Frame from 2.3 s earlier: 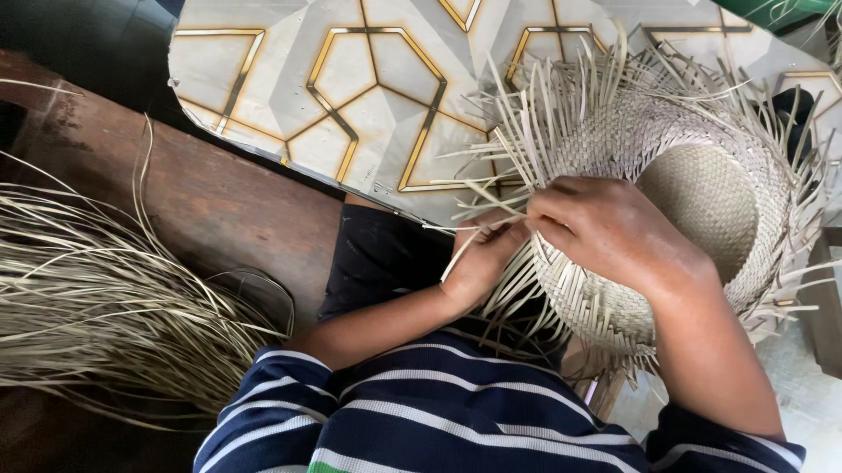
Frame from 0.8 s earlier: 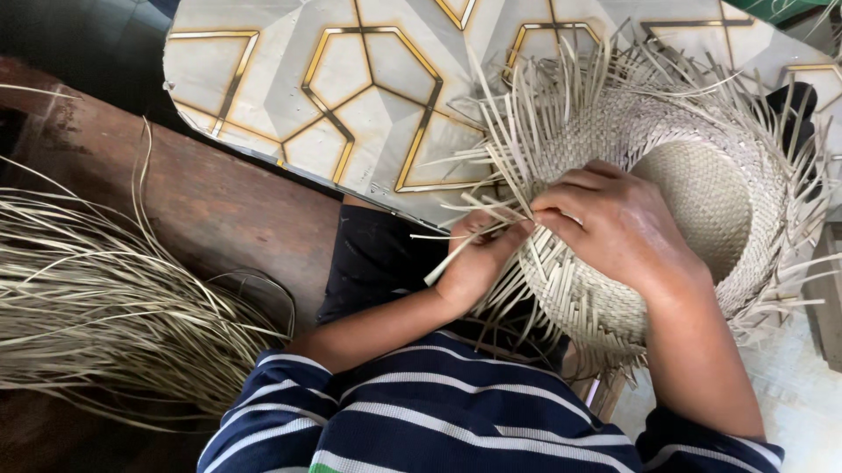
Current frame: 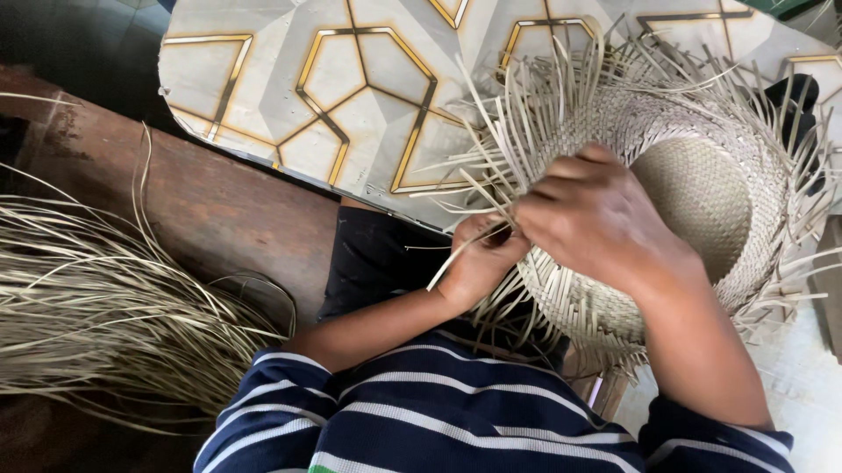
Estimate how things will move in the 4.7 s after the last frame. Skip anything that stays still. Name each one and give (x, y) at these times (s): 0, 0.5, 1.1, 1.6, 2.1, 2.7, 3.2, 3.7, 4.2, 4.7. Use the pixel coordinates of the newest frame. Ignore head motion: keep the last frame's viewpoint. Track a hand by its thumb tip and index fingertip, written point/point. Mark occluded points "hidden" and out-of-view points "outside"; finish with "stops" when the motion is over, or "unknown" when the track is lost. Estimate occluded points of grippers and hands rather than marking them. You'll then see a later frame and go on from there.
left hand: (494, 217)/(509, 242) (542, 227)/(535, 222) (536, 226)/(530, 228) (543, 224)/(506, 260) (524, 248)/(521, 247) (520, 234)/(517, 244) (521, 234)/(519, 243) (529, 236)/(526, 230) (519, 236)/(521, 247) (507, 234)/(513, 244)
right hand: (524, 207)/(534, 226) (570, 218)/(544, 216) (535, 220)/(530, 213) (485, 320)/(485, 336) (490, 321)/(485, 328) (552, 173)/(547, 178) (536, 218)/(547, 246) (525, 213)/(521, 220) (512, 210)/(506, 223) (534, 206)/(531, 196)

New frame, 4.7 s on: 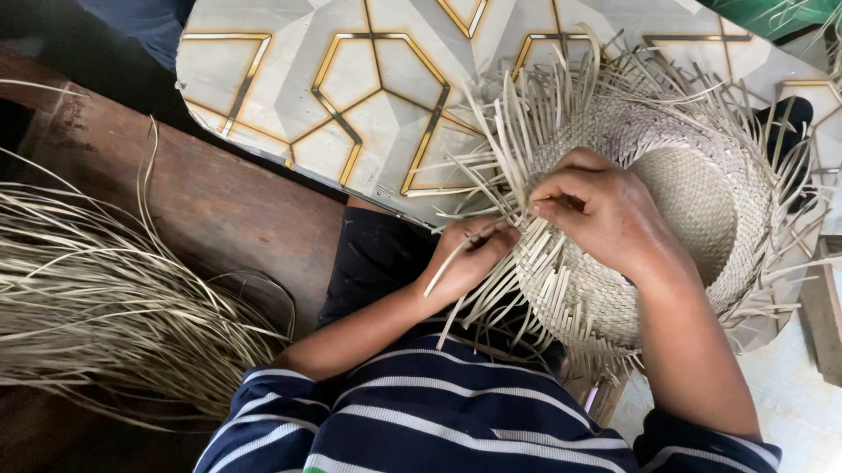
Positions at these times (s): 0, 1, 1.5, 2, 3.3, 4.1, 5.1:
left hand: (510, 234)/(515, 244) (520, 253)/(528, 250) (522, 243)/(535, 236) (530, 241)/(536, 242) (535, 244)/(533, 236) (537, 246)/(540, 234) (533, 233)/(519, 240)
right hand: (536, 207)/(534, 197) (511, 238)/(533, 242) (545, 254)/(552, 270) (540, 250)/(546, 260) (539, 250)/(546, 222) (537, 263)/(544, 258) (521, 228)/(536, 231)

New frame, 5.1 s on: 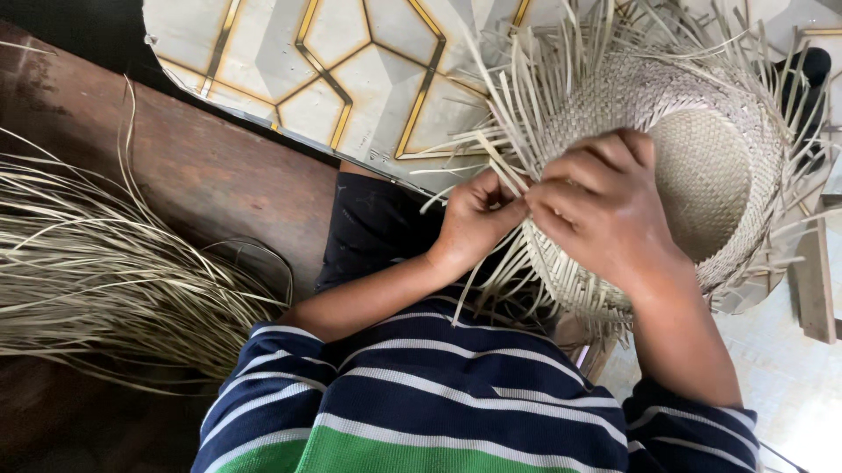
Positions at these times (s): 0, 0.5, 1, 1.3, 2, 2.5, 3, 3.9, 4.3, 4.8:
left hand: (531, 199)/(516, 206) (530, 189)/(511, 208) (528, 179)/(518, 182) (525, 181)/(509, 186) (527, 186)/(511, 184) (527, 187)/(523, 181) (522, 204)/(529, 200) (503, 198)/(509, 208) (510, 205)/(513, 194) (507, 199)/(503, 204)
right hand: (518, 194)/(534, 197) (506, 277)/(500, 262) (518, 238)/(516, 244) (547, 192)/(535, 178) (567, 192)/(571, 173) (570, 259)/(543, 251) (526, 199)/(518, 181) (466, 272)/(464, 272) (552, 189)/(539, 172) (510, 219)/(521, 226)

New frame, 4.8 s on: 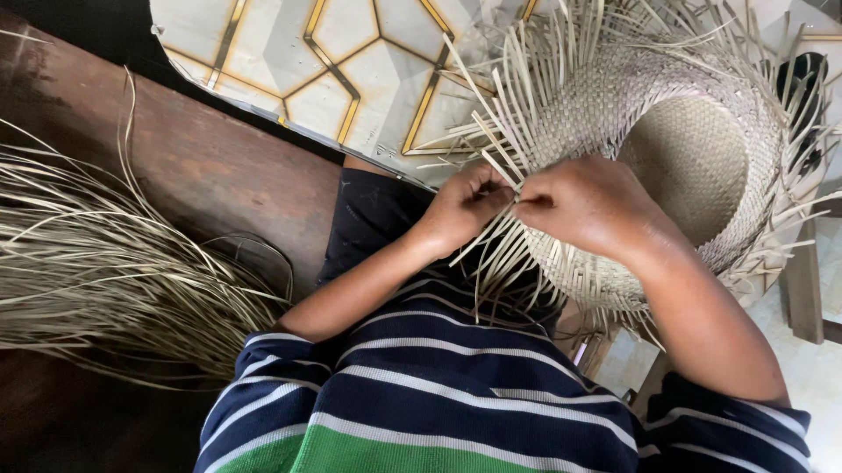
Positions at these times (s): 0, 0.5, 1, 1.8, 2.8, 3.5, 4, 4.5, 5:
left hand: (511, 192)/(506, 197) (525, 208)/(506, 226) (527, 202)/(504, 223) (536, 207)/(535, 220) (538, 203)/(538, 205) (527, 203)/(540, 195) (531, 190)/(537, 199) (533, 195)/(535, 197) (537, 196)/(538, 200)
right hand: (515, 211)/(525, 218) (534, 180)/(529, 176) (552, 206)/(539, 191) (530, 209)/(541, 203) (529, 179)/(535, 187) (541, 189)/(534, 181) (571, 204)/(559, 195) (560, 182)/(569, 183) (563, 215)/(564, 202)

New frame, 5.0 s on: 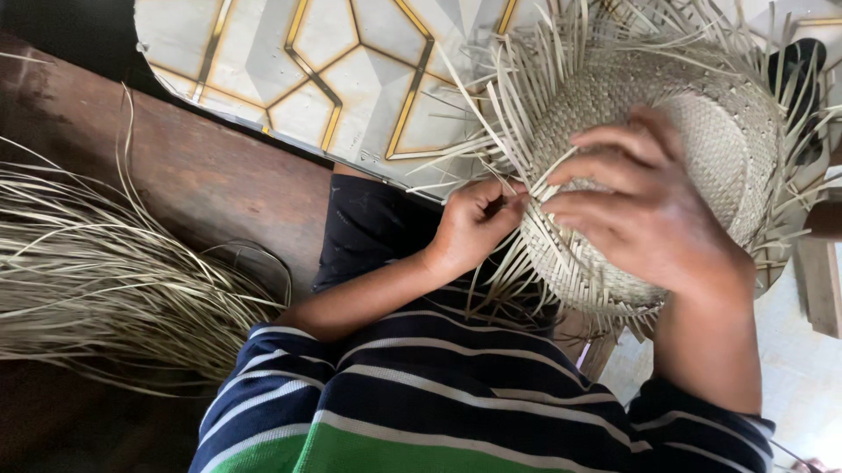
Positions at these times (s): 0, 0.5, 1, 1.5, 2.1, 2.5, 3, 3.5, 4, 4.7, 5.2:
left hand: (524, 200)/(526, 204) (529, 203)/(532, 206) (530, 201)/(511, 219) (523, 204)/(517, 213) (522, 188)/(523, 183) (524, 193)/(526, 183) (522, 192)/(516, 205) (514, 211)/(517, 202) (524, 211)/(524, 201) (520, 214)/(521, 208) (518, 211)/(522, 213)
right hand: (548, 221)/(546, 208) (539, 218)/(545, 216) (546, 173)/(553, 160) (518, 177)/(519, 186) (539, 189)/(530, 164) (529, 175)/(522, 170) (572, 296)/(501, 246) (510, 260)/(478, 251) (532, 230)/(546, 223) (534, 207)/(536, 198) (531, 187)/(528, 192)

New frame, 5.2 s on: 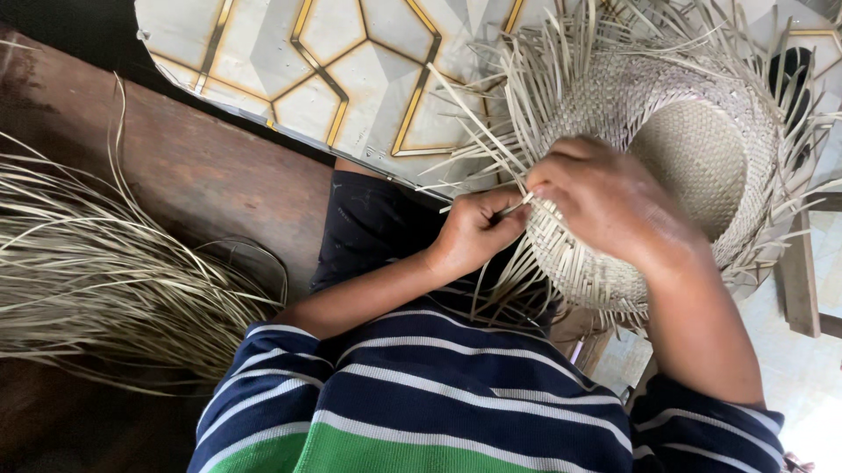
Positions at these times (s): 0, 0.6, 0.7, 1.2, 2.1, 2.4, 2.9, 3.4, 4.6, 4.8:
left hand: (524, 210)/(528, 212) (519, 210)/(512, 225) (524, 211)/(511, 228) (524, 206)/(519, 221) (530, 202)/(526, 218) (530, 204)/(528, 216) (536, 208)/(540, 211) (528, 206)/(508, 223) (541, 200)/(545, 197) (534, 201)/(519, 215)
right hand: (539, 186)/(536, 191) (523, 194)/(512, 180) (516, 194)/(525, 204) (553, 252)/(533, 238) (556, 187)/(553, 177) (562, 207)/(544, 206) (544, 204)/(537, 201) (539, 185)/(535, 173) (554, 172)/(551, 174) (531, 168)/(538, 178)

